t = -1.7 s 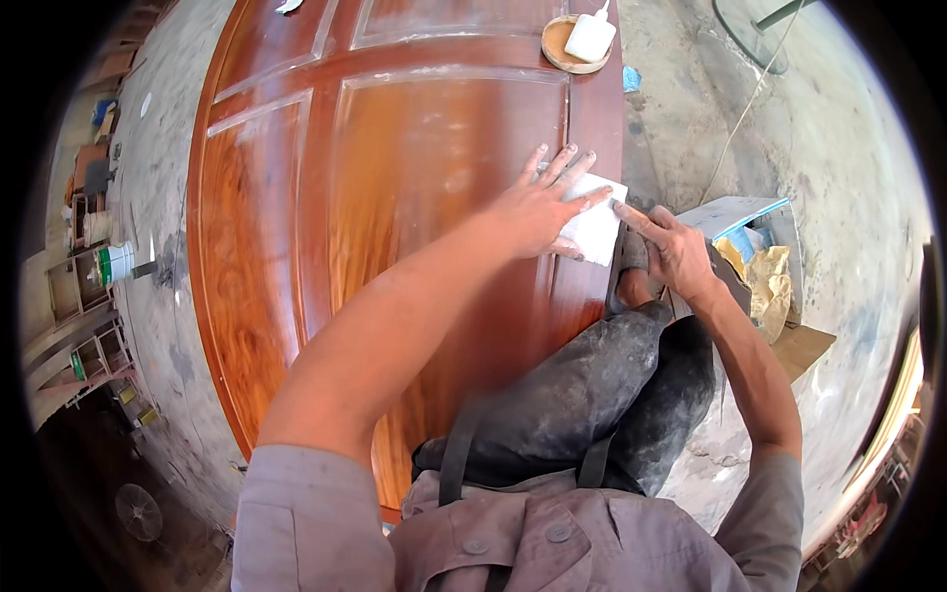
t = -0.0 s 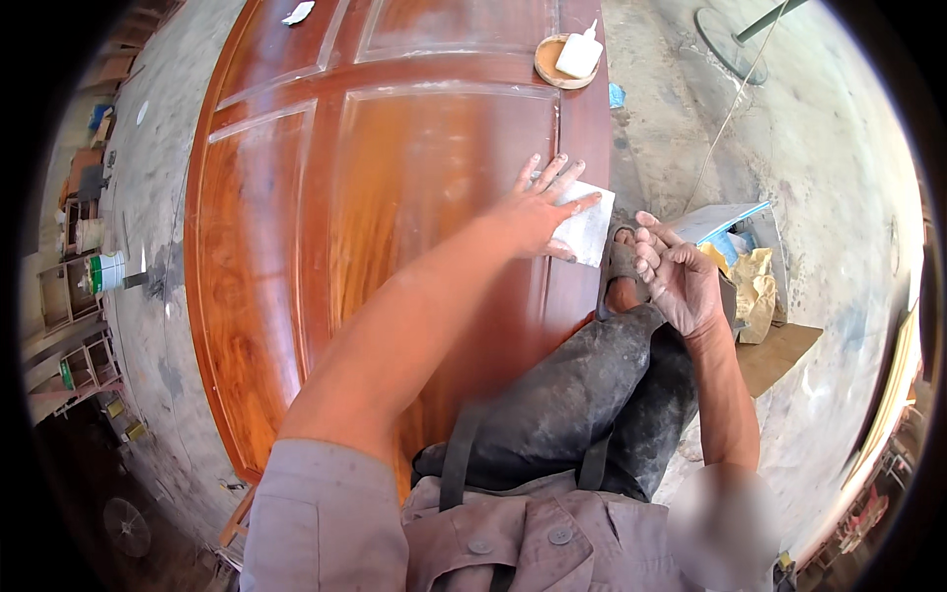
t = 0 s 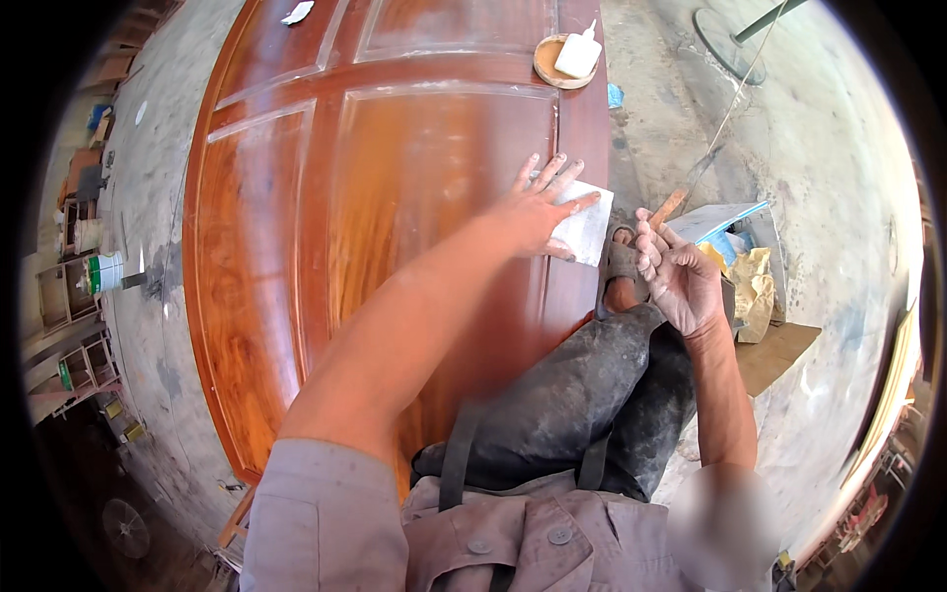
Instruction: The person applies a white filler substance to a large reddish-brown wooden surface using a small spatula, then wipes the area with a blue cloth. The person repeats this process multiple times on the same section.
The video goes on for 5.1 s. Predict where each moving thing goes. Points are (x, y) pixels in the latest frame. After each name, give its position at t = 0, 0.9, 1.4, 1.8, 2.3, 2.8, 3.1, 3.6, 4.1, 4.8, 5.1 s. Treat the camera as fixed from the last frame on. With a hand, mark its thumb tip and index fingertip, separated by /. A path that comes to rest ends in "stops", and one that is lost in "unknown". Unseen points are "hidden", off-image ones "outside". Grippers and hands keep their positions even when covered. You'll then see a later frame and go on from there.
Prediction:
small wooden-handled spatula knife: (684, 189) (627, 229) (628, 224) (622, 229) (620, 241) (633, 212) (634, 217) (642, 200) (640, 213) (630, 228) (628, 235)
right hand: (667, 227)/(647, 215) (586, 240)/(591, 240) (589, 234)/(592, 236) (587, 237)/(589, 237) (582, 247)/(585, 250) (594, 226)/(598, 227) (593, 223)/(597, 223) (602, 213)/(604, 213) (600, 223)/(602, 223) (593, 233)/(597, 235) (590, 239)/(594, 238)

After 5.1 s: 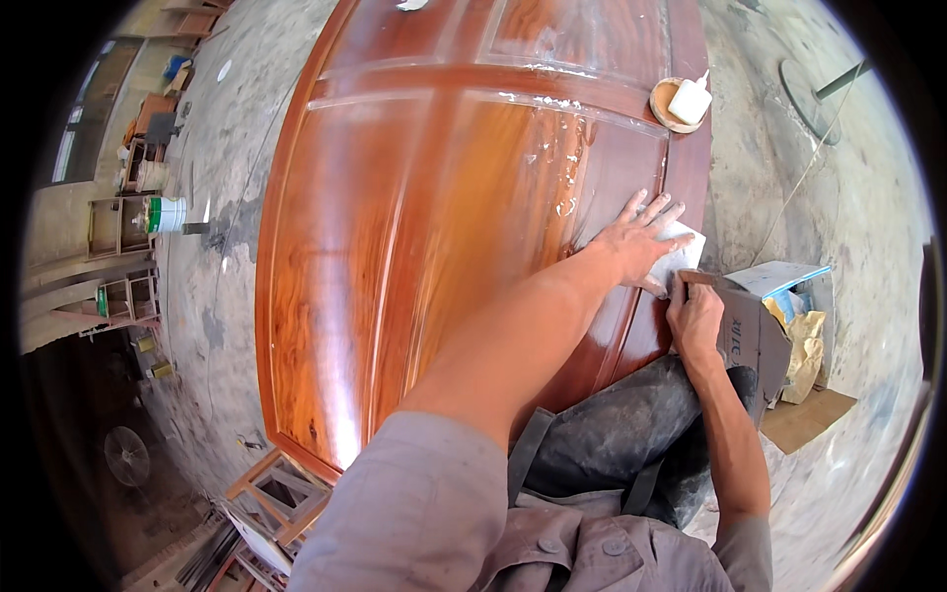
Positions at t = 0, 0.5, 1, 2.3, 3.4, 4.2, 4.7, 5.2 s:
blue and white sandpaper sheet: (669, 255) (666, 256) (610, 252) (478, 242) (483, 273) (506, 232) (523, 170) (508, 218)
small wooden-handled spatula knife: (712, 280) (743, 383) (681, 404) (681, 242) (678, 246) stops
right hand: (677, 276)/(681, 277) (700, 349)/(698, 343) (719, 358)/(712, 337) (694, 244)/(700, 257) (695, 247)/(699, 261) (688, 243)/(695, 255) stops

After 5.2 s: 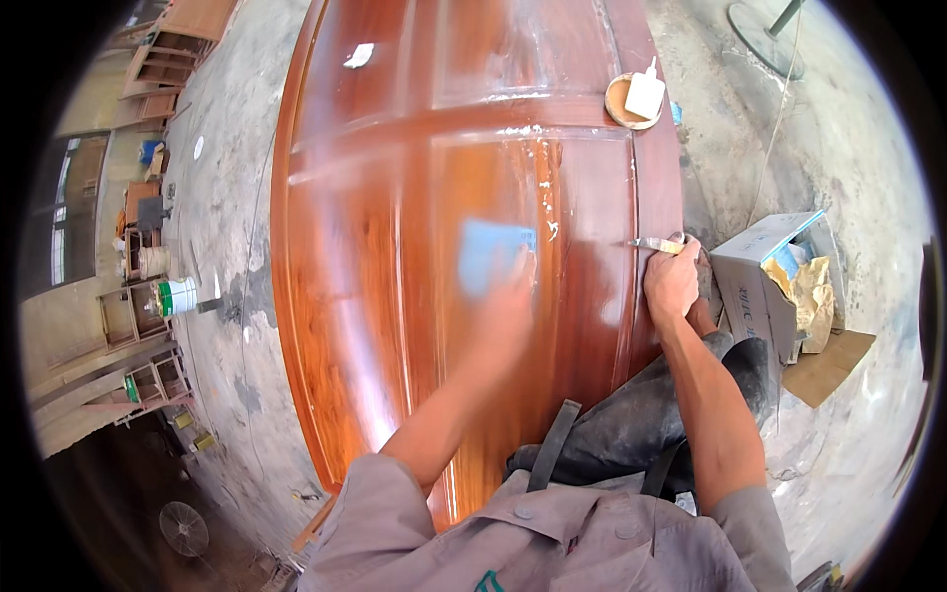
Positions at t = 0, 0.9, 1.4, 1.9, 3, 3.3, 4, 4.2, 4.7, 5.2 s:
blue and white sandpaper sheet: (496, 256) (493, 143) (494, 180) (480, 149) (472, 215) (476, 233) (476, 239) (475, 276) (467, 239) (480, 349)
left hand: (511, 287)/(530, 252) (512, 180)/(521, 148) (513, 201)/(521, 169) (502, 190)/(510, 159) (498, 239)/(501, 208) (494, 265)/(498, 237) (487, 278)/(501, 240) (490, 309)/(500, 274) (481, 293)/(495, 253) (500, 348)/(503, 318)

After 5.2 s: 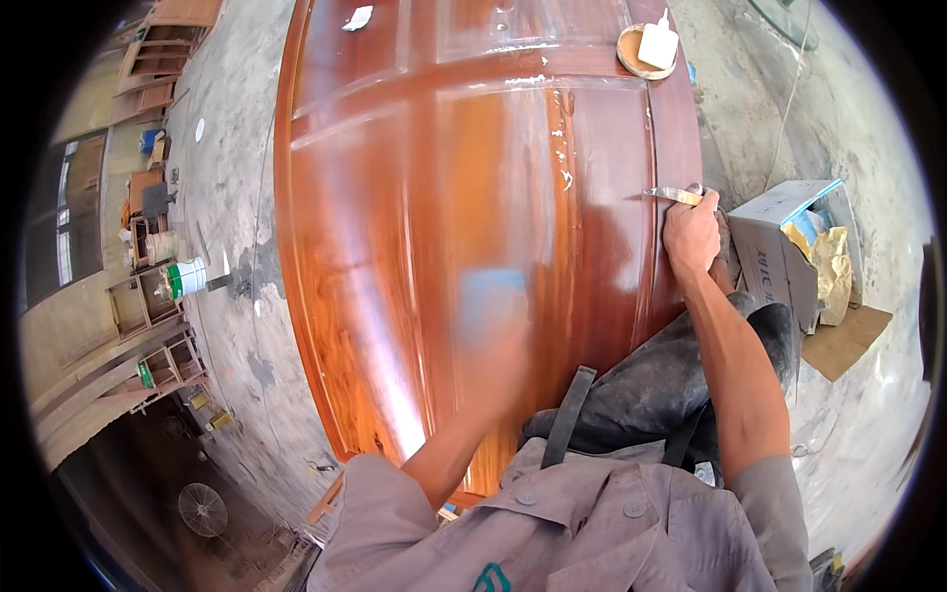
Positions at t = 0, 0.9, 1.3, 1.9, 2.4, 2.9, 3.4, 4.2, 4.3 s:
blue and white sandpaper sheet: (493, 305) (486, 281) (503, 314) (507, 211) (508, 197) (492, 110) (490, 132) (474, 138) (475, 111)
left hand: (514, 303)/(517, 272) (515, 312)/(519, 281) (532, 328)/(529, 294) (543, 238)/(545, 205) (530, 214)/(540, 178) (525, 152)/(534, 117) (517, 169)/(526, 133) (508, 171)/(518, 140) (506, 153)/(517, 123)

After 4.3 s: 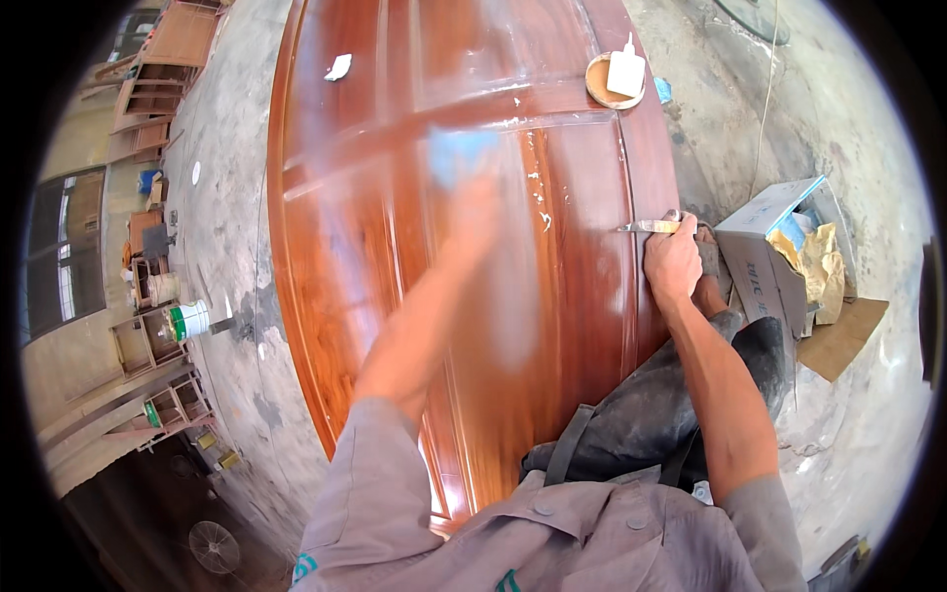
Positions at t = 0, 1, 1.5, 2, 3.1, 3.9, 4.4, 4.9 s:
blue and white sandpaper sheet: (463, 157) (501, 213) (413, 80) (479, 71) (487, 120) (385, 299) (390, 294) (390, 290)
small wooden-handled spatula knife: (651, 226) (659, 229) (661, 229) (663, 231) (666, 228) (625, 312) (586, 335) (544, 359)
left hand: (496, 196)/(504, 166) (515, 225)/(522, 194) (445, 82)/(438, 64) (518, 89)/(494, 60) (523, 146)/(495, 114) (423, 302)/(401, 284) (431, 297)/(407, 280) (431, 296)/(408, 276)
right hand: (671, 215)/(682, 226) (675, 217)/(686, 227) (673, 217)/(684, 225) (676, 219)/(686, 227) (679, 216)/(687, 223) (628, 262)/(630, 230) (470, 416)/(457, 388) (547, 387)/(544, 356)

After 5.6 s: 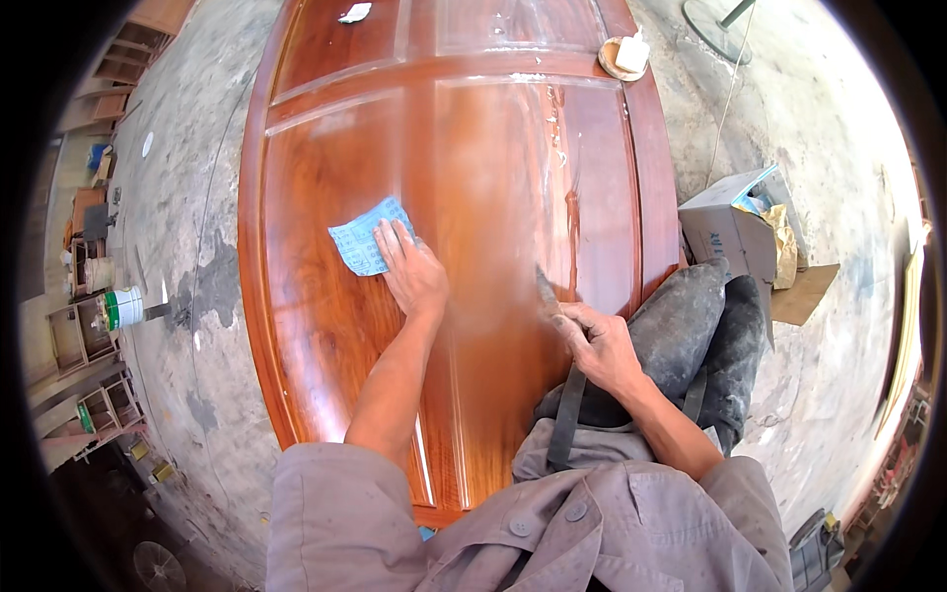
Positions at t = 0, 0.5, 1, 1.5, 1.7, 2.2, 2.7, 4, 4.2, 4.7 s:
small wooden-handled spatula knife: (549, 297) (562, 280) (540, 281) (540, 272) (542, 275) (535, 268) (535, 262) (534, 273) (532, 270) (700, 235)
right hand: (557, 322)/(550, 317) (562, 307)/(556, 271) (548, 298)/(534, 267) (556, 297)/(535, 261) (557, 302)/(534, 266) (554, 297)/(531, 261) (554, 292)/(528, 254) (546, 292)/(531, 264) (547, 296)/(530, 264) (711, 264)/(704, 227)

